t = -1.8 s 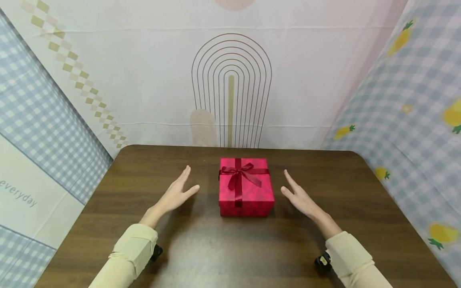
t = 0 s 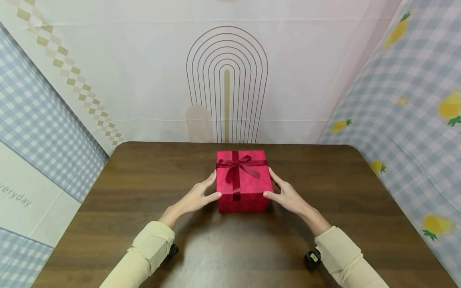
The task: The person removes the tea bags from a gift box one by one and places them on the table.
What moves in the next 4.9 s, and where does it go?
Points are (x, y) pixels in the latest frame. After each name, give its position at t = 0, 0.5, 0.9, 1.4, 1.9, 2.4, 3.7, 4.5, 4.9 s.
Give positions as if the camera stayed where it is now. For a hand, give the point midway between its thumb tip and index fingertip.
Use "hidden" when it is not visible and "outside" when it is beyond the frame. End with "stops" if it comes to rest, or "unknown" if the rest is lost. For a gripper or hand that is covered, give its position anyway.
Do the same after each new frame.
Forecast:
red gift box lid with ribbon bow: (243, 174) (240, 166) (192, 161) (159, 178) (162, 186) (166, 189) stops
left hand: (221, 182) (216, 173) (170, 167) (138, 186) (144, 193) (148, 195) (226, 185) stops
right hand: (267, 179) (263, 172) (218, 169) (183, 184) (186, 193) (187, 195) (240, 178) (238, 175) (238, 173)

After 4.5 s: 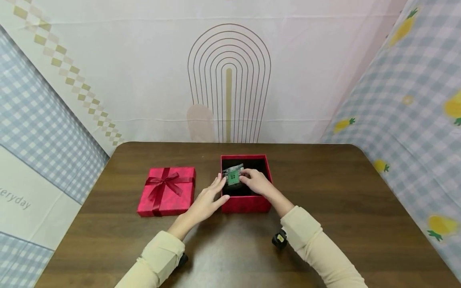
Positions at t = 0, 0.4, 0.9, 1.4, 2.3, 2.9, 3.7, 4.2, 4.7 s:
tea bag with green label: (233, 177) (234, 172) (253, 163) (287, 159) (281, 175) stops
right hand: (241, 175) (240, 174) (262, 166) (295, 163) (288, 178) (268, 163) (244, 180) (242, 178) (240, 173)

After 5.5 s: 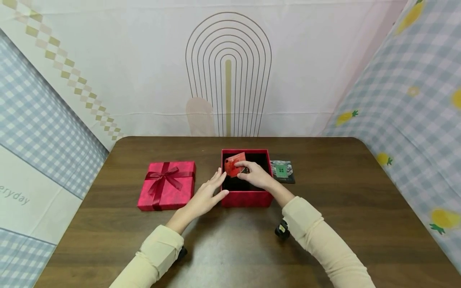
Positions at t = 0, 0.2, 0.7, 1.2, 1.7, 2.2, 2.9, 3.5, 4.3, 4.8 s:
red and black tea bag: (236, 166) (239, 162) (273, 147) (301, 154) (310, 168) (310, 171) stops
right hand: (237, 169) (242, 164) (276, 149) (304, 157) (314, 169) (314, 173) (287, 152) (243, 165) (242, 173) (243, 170)

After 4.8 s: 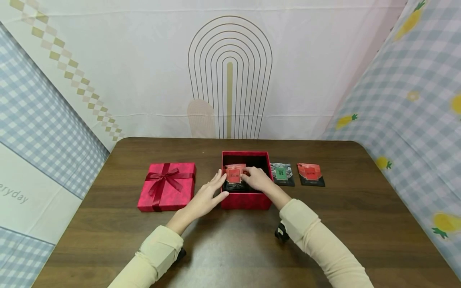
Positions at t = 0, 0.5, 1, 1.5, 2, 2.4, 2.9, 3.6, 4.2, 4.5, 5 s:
red and black tea bag: (235, 176) (233, 172) (234, 169) (236, 168) (242, 163) (253, 160) (261, 162) (286, 161) (301, 164) (310, 167) (322, 170)
right hand: (243, 172) (236, 174) (236, 174) (241, 171) (249, 166) (260, 162) (268, 163) (294, 162) (308, 165) (317, 168) (331, 171)

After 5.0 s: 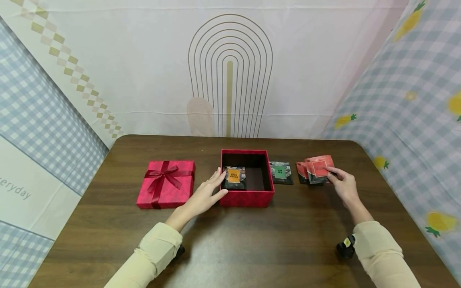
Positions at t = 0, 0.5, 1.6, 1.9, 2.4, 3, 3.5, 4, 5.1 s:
red and black tea bag: (320, 169) (335, 172) (336, 174) stops
right hand: (329, 170) (344, 173) (345, 177) (344, 179) (335, 170) (309, 157) (282, 153) (264, 151) (243, 166)

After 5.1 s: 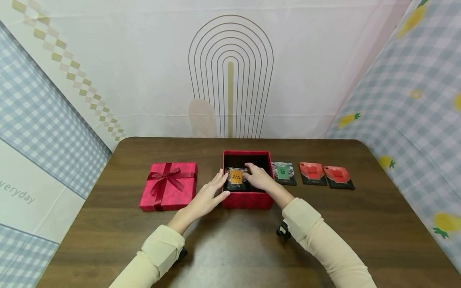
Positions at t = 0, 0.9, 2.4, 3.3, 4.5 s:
tea bag with orange label: (236, 178) (236, 179) (235, 169) (250, 162) (288, 175)
right hand: (245, 168) (244, 176) (239, 168) (256, 163) (297, 177)

